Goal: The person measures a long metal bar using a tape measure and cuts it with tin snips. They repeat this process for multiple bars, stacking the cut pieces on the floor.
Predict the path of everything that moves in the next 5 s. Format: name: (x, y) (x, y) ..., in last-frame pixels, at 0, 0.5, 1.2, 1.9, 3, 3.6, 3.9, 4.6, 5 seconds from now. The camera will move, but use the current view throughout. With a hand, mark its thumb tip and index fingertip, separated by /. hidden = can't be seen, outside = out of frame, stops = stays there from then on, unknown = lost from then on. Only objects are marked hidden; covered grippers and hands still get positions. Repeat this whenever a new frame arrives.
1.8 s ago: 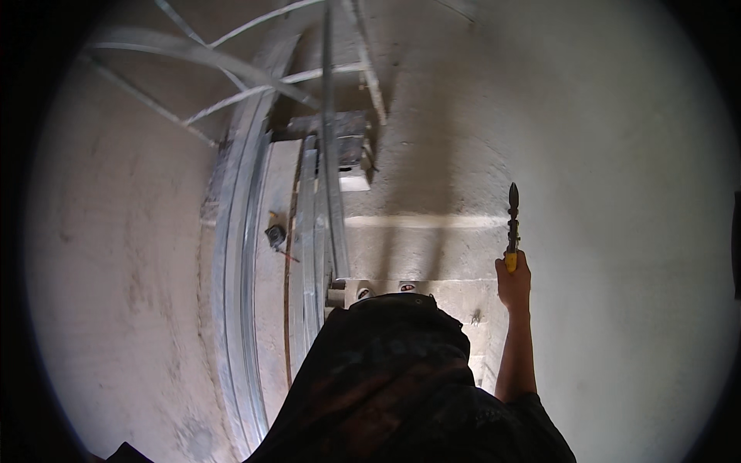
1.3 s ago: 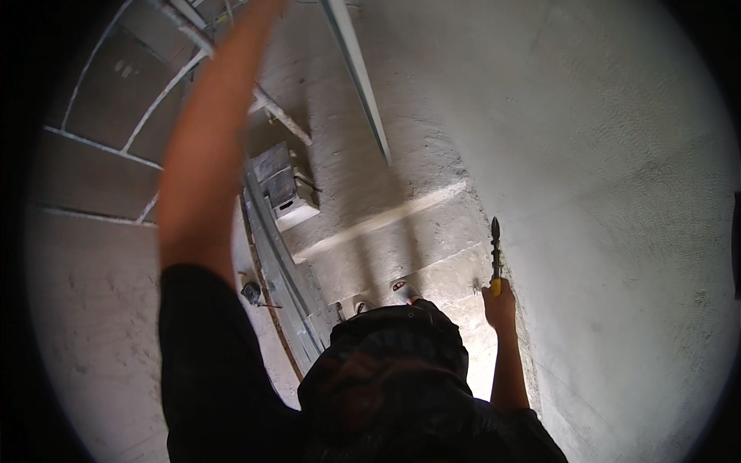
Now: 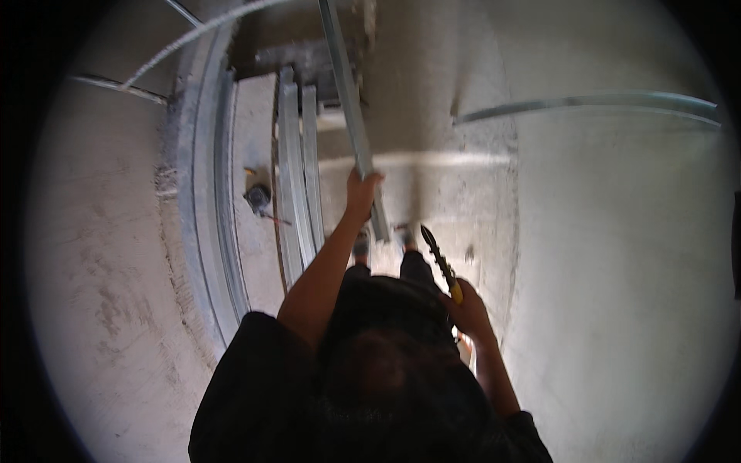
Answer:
yellow-handled tin snips: (446, 269) (429, 285) (432, 275) (431, 273) (447, 271) (419, 276) (420, 276) (429, 345) (450, 288)
long galvanized metal bar: (343, 75) (383, 121) (396, 141) (397, 142) (403, 138) (365, 148) (365, 148) (388, 126) (402, 133)
left hand: (383, 173)/(375, 170) (410, 152)/(404, 161) (410, 152)/(405, 162) (409, 151)/(407, 162) (421, 152)/(415, 155) (434, 337)/(432, 314) (424, 344)/(424, 317) (415, 139)/(390, 139) (420, 148)/(414, 151)
right hand: (444, 297)/(455, 285) (420, 313)/(432, 305) (422, 302)/(434, 295) (421, 299)/(431, 303) (442, 301)/(456, 278) (419, 304)/(428, 302) (420, 303)/(428, 303) (417, 382)/(428, 349) (439, 326)/(450, 314)

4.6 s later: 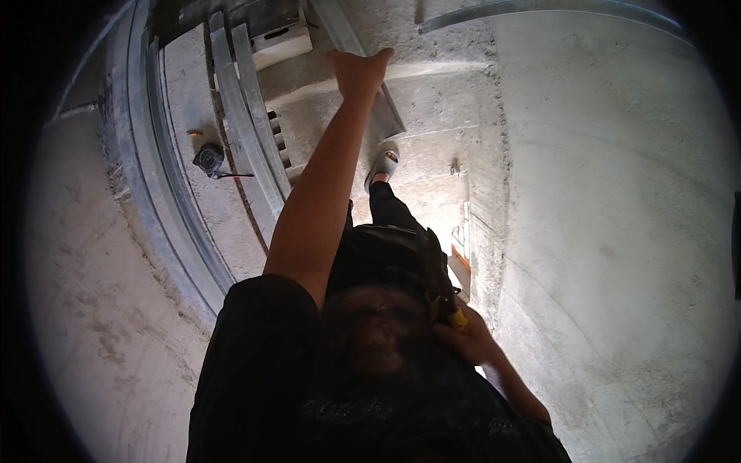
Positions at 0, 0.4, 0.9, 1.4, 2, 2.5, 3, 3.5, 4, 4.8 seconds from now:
yellow-handled tin snips: (440, 284) (451, 212) (441, 198) (440, 195) (445, 205) (428, 198) (426, 196) (427, 195) (425, 195) (448, 223)
long galvanized metal bar: (345, 41) (364, 43) (371, 50) (371, 51) (374, 51) (376, 49) (375, 48) (376, 48) (376, 50) (368, 50)
left hand: (381, 47)/(350, 53) (390, 54)/(382, 59) (395, 58)/(387, 58) (396, 61)/(388, 61) (398, 61)/(390, 60) (400, 59)/(394, 59) (399, 59)/(393, 61) (400, 60)/(393, 59) (399, 60)/(392, 63) (393, 64)/(385, 65)
right hand: (434, 330)/(439, 287) (446, 258)/(455, 242) (437, 237)/(451, 218) (435, 231)/(448, 220) (443, 243)/(455, 220) (420, 233)/(438, 212) (418, 227)/(429, 223) (418, 223)/(429, 221) (413, 221)/(422, 225) (465, 265)/(461, 241)

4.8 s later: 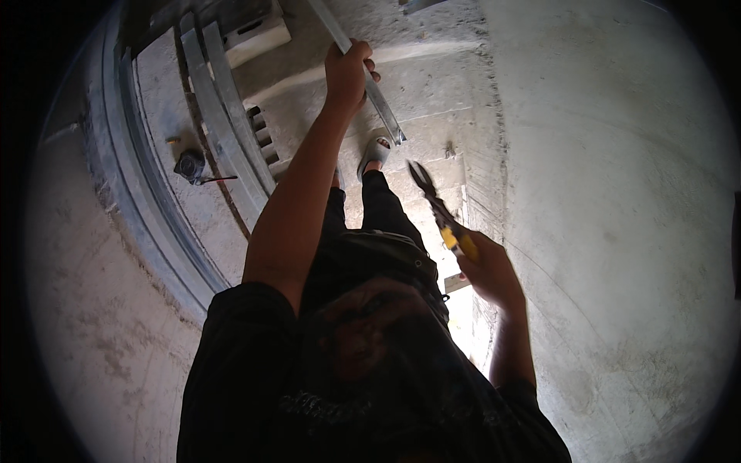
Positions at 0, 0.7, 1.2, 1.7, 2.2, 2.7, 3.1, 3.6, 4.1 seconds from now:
yellow-handled tin snips: (442, 215) (454, 244) (444, 195) (442, 195) (450, 191) (445, 193) (446, 192) (445, 196) (446, 188)
right hand: (462, 260)/(457, 233) (446, 283)/(450, 263) (445, 242)/(458, 212) (440, 241)/(450, 221) (451, 234)/(460, 216) (454, 235)/(455, 214) (454, 240)/(452, 221) (452, 246)/(446, 213) (461, 236)/(461, 198)

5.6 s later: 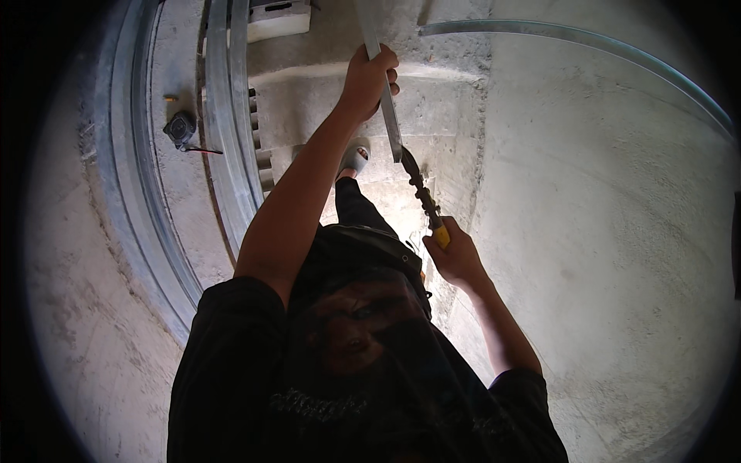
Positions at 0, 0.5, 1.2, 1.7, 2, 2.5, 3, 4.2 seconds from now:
yellow-handled tin snips: (425, 200) (425, 219) (421, 209) (422, 209) (419, 206) (418, 227) (405, 233) (411, 213)
long galvanized metal bar: (370, 35) (365, 32) (362, 35) (365, 35) (363, 35) (350, 37) (326, 38) (321, 31)
left hand: (396, 56)/(388, 55) (367, 36)/(398, 45) (366, 46)/(392, 54) (368, 45)/(395, 53) (369, 45)/(395, 52) (354, 46)/(384, 53) (320, 42)/(357, 50) (320, 44)/(357, 54)
right hand: (427, 242)/(437, 229) (421, 261)/(426, 245) (416, 253)/(425, 237) (415, 248)/(423, 244) (414, 246)/(423, 241) (416, 267)/(421, 252) (414, 279)/(413, 256) (417, 255)/(421, 244)

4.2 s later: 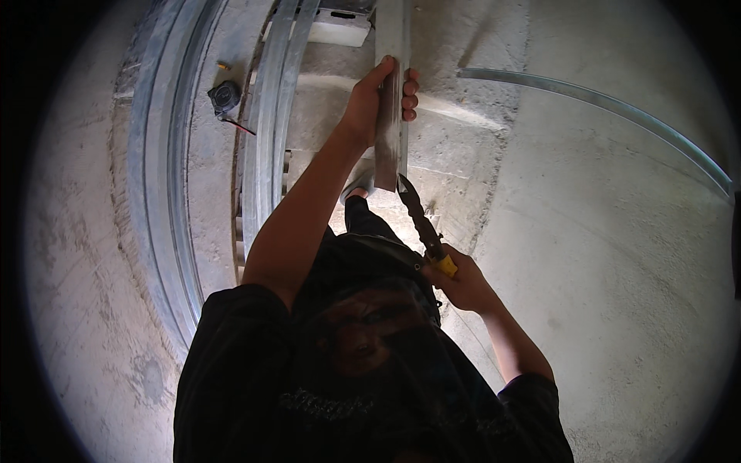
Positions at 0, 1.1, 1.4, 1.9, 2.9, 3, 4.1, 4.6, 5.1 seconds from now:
yellow-handled tin snips: (426, 230) (441, 235) (440, 239) (427, 236) (412, 113) (308, 105) (223, 144) stops
long galvanized metal bar: (394, 46) (409, 38) (418, 28) (414, 2) outside outside outside outside (415, 36)
left hand: (390, 57)/(417, 76) (425, 69)/(406, 83) (434, 67)/(409, 78) (431, 71)/(404, 72) (421, 109)/(401, 102) (431, 125)/(411, 117) (353, 137)/(345, 132) (424, 53)/(426, 64) (401, 279)/(401, 271)
right hand: (425, 270)/(428, 262) (446, 266)/(479, 244) (435, 270)/(473, 256) (418, 267)/(453, 260) (415, 167)/(450, 125) (340, 140)/(355, 93) (424, 211)/(436, 201) (420, 337)/(438, 335) (396, 122)/(430, 117)

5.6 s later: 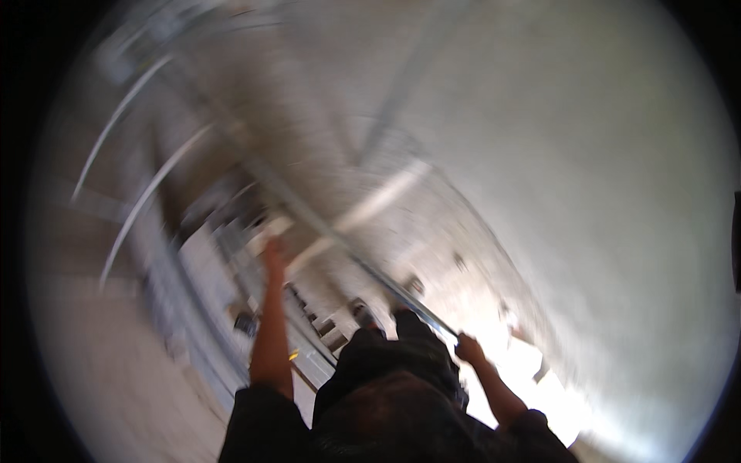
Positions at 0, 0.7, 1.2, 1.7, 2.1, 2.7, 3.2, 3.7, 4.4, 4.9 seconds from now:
long galvanized metal bar: (342, 243) (343, 277) (377, 257) (428, 166) (402, 134) (330, 22) outside outside outside outside
left hand: (282, 239)/(280, 230) (367, 268)/(377, 276) (456, 331)/(464, 338) (445, 196)/(463, 222) (394, 210)/(421, 203) (358, 70)/(377, 83) outside outside outside outside
right hand: (457, 346)/(458, 340) (517, 415)/(528, 413) (548, 415)/(561, 411) (512, 359)/(524, 348) (424, 259)/(455, 243) (406, 138)/(405, 122) (390, 99)/(403, 104) outside outside outside

